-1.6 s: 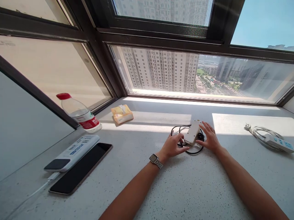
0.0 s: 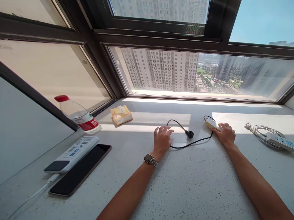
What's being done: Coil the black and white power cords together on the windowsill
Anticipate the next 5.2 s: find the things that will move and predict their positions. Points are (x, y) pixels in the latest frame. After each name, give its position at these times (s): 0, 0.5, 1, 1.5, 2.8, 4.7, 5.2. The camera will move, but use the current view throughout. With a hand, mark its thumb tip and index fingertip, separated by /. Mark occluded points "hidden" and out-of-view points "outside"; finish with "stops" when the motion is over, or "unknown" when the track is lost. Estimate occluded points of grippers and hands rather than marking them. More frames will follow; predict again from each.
cream power strip with black cord: (211, 126) (203, 130) (203, 127) (209, 127) (206, 127) (210, 128) (212, 128)
left hand: (167, 137)/(175, 132) (171, 136)/(168, 123) (171, 132)/(170, 129) (190, 157)/(196, 156) (193, 152)/(198, 151) (193, 151)/(197, 151) (195, 154)/(199, 154)
right hand: (213, 127)/(218, 126) (206, 133)/(208, 128) (208, 129)/(210, 125) (194, 141)/(194, 129) (212, 129)/(214, 124) unknown

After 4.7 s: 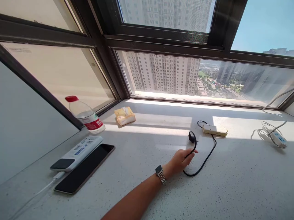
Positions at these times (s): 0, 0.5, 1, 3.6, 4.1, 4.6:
cream power strip with black cord: (211, 131) (213, 132) (213, 132) (269, 154) (278, 153) (288, 151)
left hand: (194, 153)/(198, 154) (197, 157)/(201, 157) (199, 166)/(198, 168) (77, 55)/(79, 66) unknown

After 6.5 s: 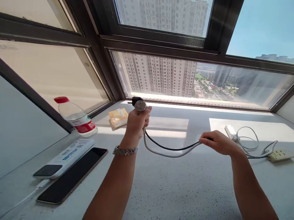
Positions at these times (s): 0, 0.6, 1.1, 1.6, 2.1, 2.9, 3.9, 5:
cream power strip with black cord: (279, 155) (275, 154) (275, 153) (275, 153) (272, 154) (267, 163) (245, 164) (225, 161)
left hand: (153, 105)/(147, 111) (133, 112)/(133, 114) (190, 139)/(187, 141) (201, 146)/(189, 147) (204, 148)/(198, 146) (182, 121)/(181, 123) (164, 113)/(160, 118) (138, 110)/(138, 115)
right hand: (198, 141)/(203, 148) (194, 139)/(207, 144) (205, 166)/(208, 163) (201, 150)/(206, 139) (221, 130)/(195, 122) (193, 130)/(194, 138) (189, 153)/(196, 153) (198, 141)/(200, 147)

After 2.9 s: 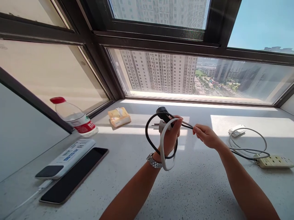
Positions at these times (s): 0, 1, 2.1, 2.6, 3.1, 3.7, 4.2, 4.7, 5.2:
cream power strip with black cord: (273, 162) (248, 162) (227, 159) (227, 161) (220, 158) (208, 154) (201, 153) (193, 148) (192, 146)
left hand: (182, 118)/(181, 120) (163, 111)/(160, 116) (137, 108)/(137, 113) (185, 129)/(186, 130) (205, 147)/(204, 149) (201, 135)/(196, 136) (192, 127)/(188, 129) (181, 128)/(183, 125) (186, 132)/(184, 130)
right hand: (194, 127)/(195, 135) (190, 151)/(197, 151) (199, 139)/(201, 145) (199, 139)/(213, 150) (213, 126)/(201, 135) (200, 142)/(188, 124) (192, 138)/(184, 135) (190, 130)/(193, 118) (190, 140)/(191, 136)

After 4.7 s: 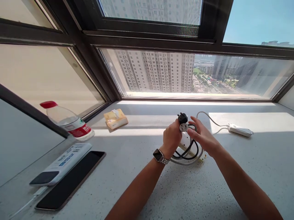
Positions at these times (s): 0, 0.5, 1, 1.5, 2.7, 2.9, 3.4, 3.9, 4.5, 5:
cream power strip with black cord: (191, 147) (189, 145) (192, 144) (196, 153) (201, 151) (201, 151) (201, 152) (200, 152) (201, 151) (197, 145)
white power strip with grey-white cord: (238, 130) (239, 130) (239, 130) (239, 131) (244, 132) (245, 133) (244, 132) (241, 132) stops
left hand: (179, 127)/(180, 124) (183, 131)/(181, 129) (188, 130)/(185, 128) (192, 141)/(195, 136) (198, 142)/(199, 132) (198, 141)/(198, 134) (186, 119)/(197, 136) (185, 118)/(196, 135) (198, 142)/(200, 135) (195, 134)/(194, 132)
right hand: (186, 129)/(190, 116) (188, 139)/(188, 135) (189, 134)/(190, 127) (195, 141)/(190, 120) (209, 121)/(215, 106) (210, 123)/(215, 106) (210, 125)/(216, 109) (206, 132)/(206, 117) (204, 131)/(204, 117) (200, 129)/(202, 114)

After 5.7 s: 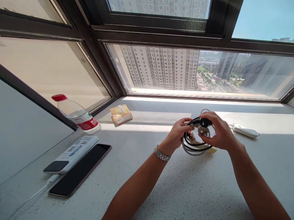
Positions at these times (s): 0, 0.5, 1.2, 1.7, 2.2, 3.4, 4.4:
cream power strip with black cord: (198, 139) (198, 135) (200, 140) (196, 136) (197, 136) (197, 137) (164, 117)
white power strip with grey-white cord: (244, 131) (245, 131) (245, 131) (244, 129) (244, 129) (244, 130) (212, 123)
left hand: (195, 129)/(193, 122) (195, 123)/(194, 117) (201, 134)/(200, 126) (192, 123)/(189, 122) (195, 125)/(192, 118) (196, 127)/(191, 123) (147, 109)/(148, 112)
right hand: (201, 132)/(198, 117) (204, 133)/(197, 127) (206, 136)/(202, 134) (201, 124)/(198, 131) (203, 125)/(197, 128) (198, 122)/(203, 128) (211, 123)/(215, 120)

